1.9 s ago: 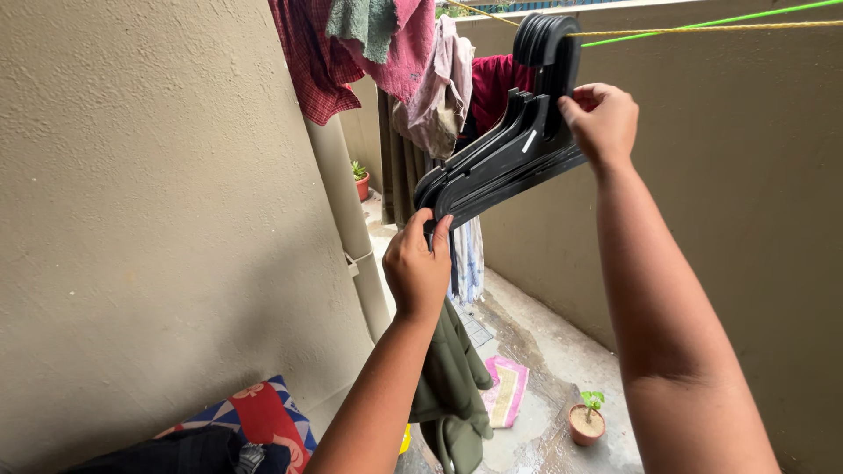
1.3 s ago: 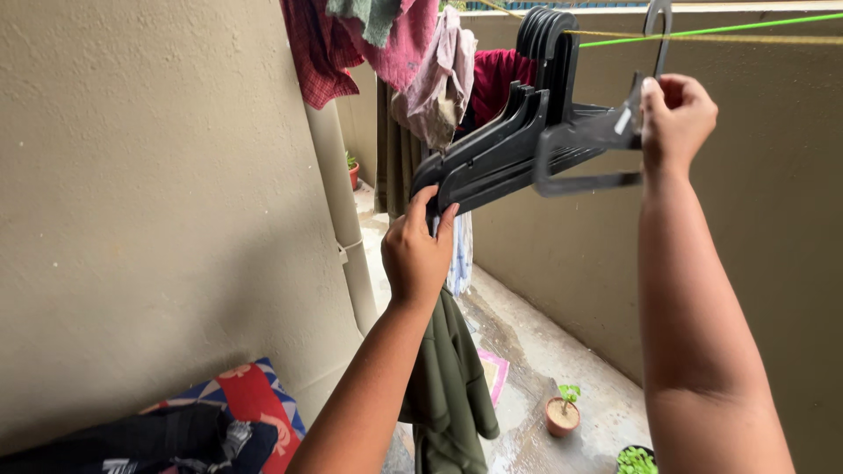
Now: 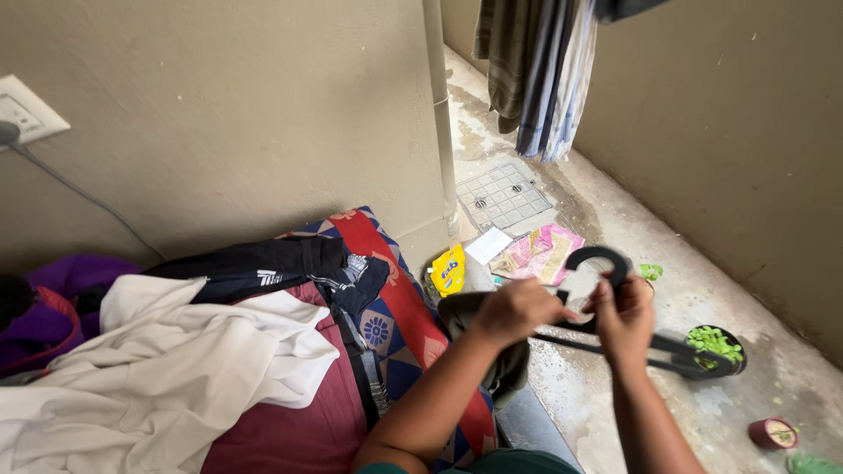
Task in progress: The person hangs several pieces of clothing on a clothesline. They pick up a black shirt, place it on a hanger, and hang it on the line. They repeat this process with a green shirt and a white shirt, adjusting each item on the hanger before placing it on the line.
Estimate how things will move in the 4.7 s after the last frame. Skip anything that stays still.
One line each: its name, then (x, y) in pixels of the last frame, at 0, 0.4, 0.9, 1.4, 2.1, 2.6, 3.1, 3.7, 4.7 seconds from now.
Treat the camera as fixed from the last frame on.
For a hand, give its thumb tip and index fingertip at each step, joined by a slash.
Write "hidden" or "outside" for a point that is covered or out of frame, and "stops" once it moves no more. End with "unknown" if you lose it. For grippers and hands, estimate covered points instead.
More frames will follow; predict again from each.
black plastic hanger: (599, 329) (614, 334) (634, 324) (636, 325) (629, 323) (607, 312) (586, 285) (568, 291) (564, 291)
olive green t-shirt: (487, 353) (519, 356) (531, 339) (533, 325) (533, 325) (515, 349) (504, 342) (517, 332) (533, 338)
left hand: (577, 321)/(546, 315) (568, 291)/(568, 279) (533, 289)/(530, 289) (579, 353)/(569, 341) (510, 257)/(513, 256) (553, 312)/(541, 290) (538, 287)/(513, 277) (519, 290)/(494, 276) (509, 285)/(480, 278)
right hand: (601, 283)/(605, 278) (652, 289)/(647, 293) (685, 290)/(678, 293) (688, 287)/(682, 291) (678, 287)/(671, 291) (655, 277)/(652, 277) (552, 304)/(559, 300) (615, 315)/(617, 302) (667, 309)/(663, 301)

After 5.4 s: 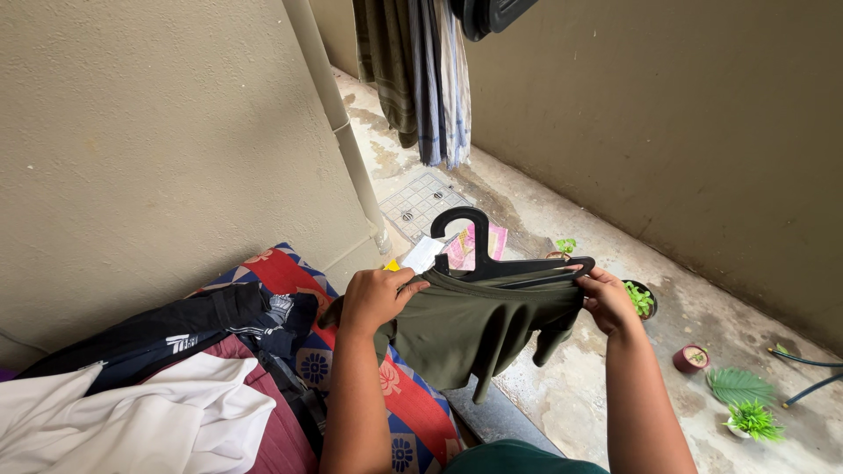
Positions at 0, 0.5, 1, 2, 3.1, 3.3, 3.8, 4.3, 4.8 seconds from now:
black plastic hanger: (482, 273) (488, 282) (494, 274) (486, 269) (496, 264) (504, 267) (523, 294) (627, 353) outside
olive green t-shirt: (472, 327) (484, 336) (492, 331) (482, 325) (480, 323) (474, 329) (494, 344) (569, 385) outside
left hand: (428, 284)/(403, 285) (434, 290)/(411, 290) (450, 282)/(429, 284) (444, 281)/(421, 284) (457, 282)/(434, 282) (461, 284)/(440, 284) (496, 277)/(489, 281) (552, 339)/(535, 333) (720, 429)/(695, 426)
right hand: (581, 278)/(573, 267) (581, 272)/(577, 265) (566, 260)/(564, 251) (554, 256)/(557, 240) (542, 261)/(546, 248) (531, 278)/(543, 248) (522, 306)/(536, 290) (625, 364)/(650, 360) outside

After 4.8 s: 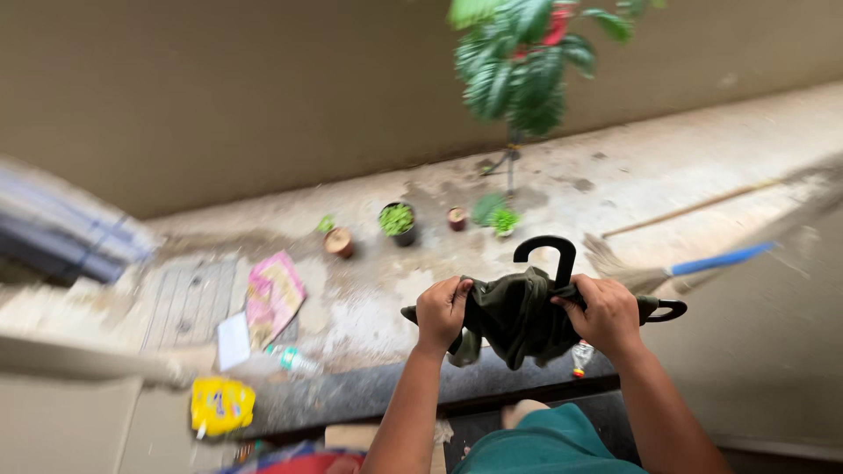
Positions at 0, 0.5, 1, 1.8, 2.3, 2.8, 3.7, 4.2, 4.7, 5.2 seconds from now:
black plastic hanger: (553, 290) (664, 277) (707, 263) (618, 183) (603, 166) (761, 96) outside outside outside outside
olive green t-shirt: (516, 316) (642, 321) (683, 286) (604, 197) (596, 173) (731, 130) outside outside outside outside
left hand: (472, 282)/(464, 293) (648, 264)/(650, 254) (691, 228)/(688, 223) (568, 186)/(553, 177) (558, 173)/(544, 166) (707, 103)/(681, 95) outside outside outside outside
right hand: (555, 299)/(570, 289) (658, 285)/(676, 279) (702, 273)/(724, 268) (631, 182)/(652, 180) (623, 156)/(641, 160) (782, 90)/(800, 93) outside outside outside outside

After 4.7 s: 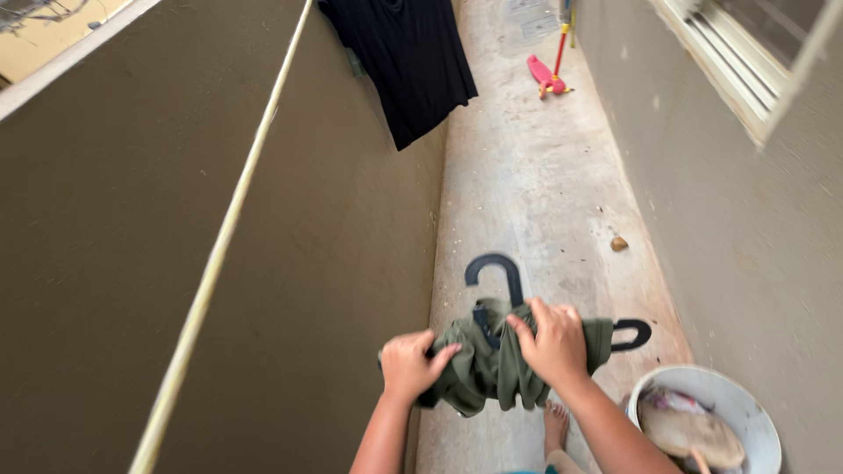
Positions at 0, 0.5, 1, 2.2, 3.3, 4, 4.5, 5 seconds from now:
black plastic hanger: (501, 328) (487, 166) (416, 0) outside outside outside outside outside
olive green t-shirt: (493, 366) (494, 219) (420, 62) outside outside outside outside outside
left hand: (459, 346)/(425, 355) (459, 206)/(434, 216) (405, 54)/(385, 65) outside outside outside outside outside
right hand: (510, 314)/(527, 303) (496, 171)/(510, 163) (436, 24)/(450, 14) outside outside outside outside outside

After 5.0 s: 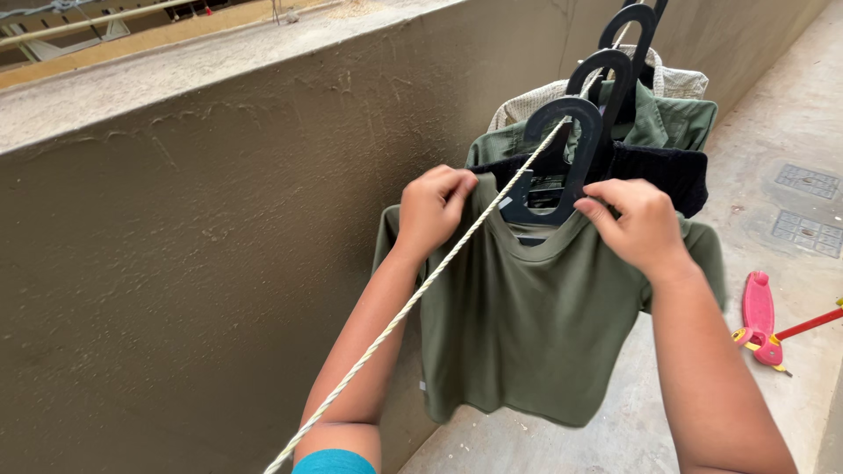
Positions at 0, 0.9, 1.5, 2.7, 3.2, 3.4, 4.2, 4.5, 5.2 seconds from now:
black plastic hanger: (537, 219) (533, 213) (521, 207) (519, 210) (519, 210) (519, 210) hidden hidden hidden
olive green t-shirt: (533, 313) (538, 302) (517, 293) (543, 289) (543, 289) (543, 289) hidden hidden hidden
left hand: (474, 181)/(475, 177) (393, 227)/(376, 202) (371, 248)/(367, 217) (492, 264)/(484, 236) (464, 337)/(450, 307) (433, 357)/(414, 328) outside outside unknown
right hand: (579, 201)/(589, 191) (592, 192)/(603, 191) (593, 189)/(607, 188) (584, 250)/(589, 229) (487, 328)/(486, 308) (452, 339)/(448, 315) outside outside unknown

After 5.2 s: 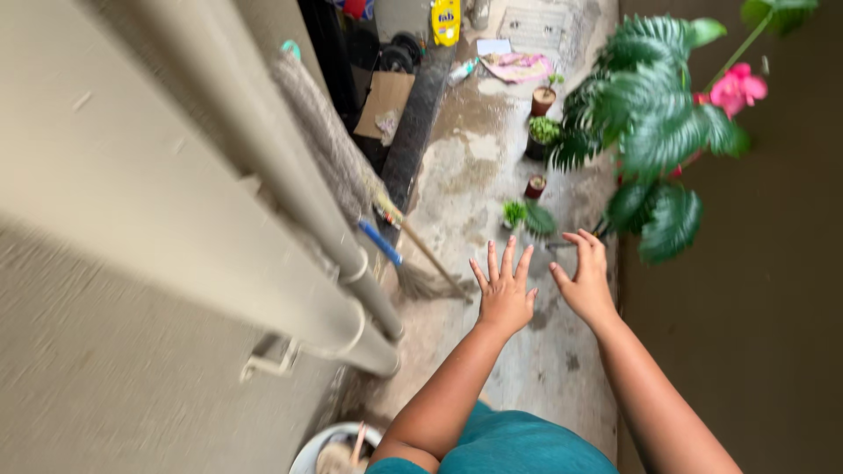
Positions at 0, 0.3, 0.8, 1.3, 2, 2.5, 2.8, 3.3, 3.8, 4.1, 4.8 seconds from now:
left hand: (535, 292)/(529, 247) (515, 199)/(508, 156) (501, 104)/(495, 71) (473, 25)/(468, 23) outside outside outside outside outside outside outside
right hand: (552, 266)/(566, 235) (519, 187)/(525, 153) (500, 91)/(498, 59) (493, 15)/(489, 11) outside outside outside outside outside outside outside

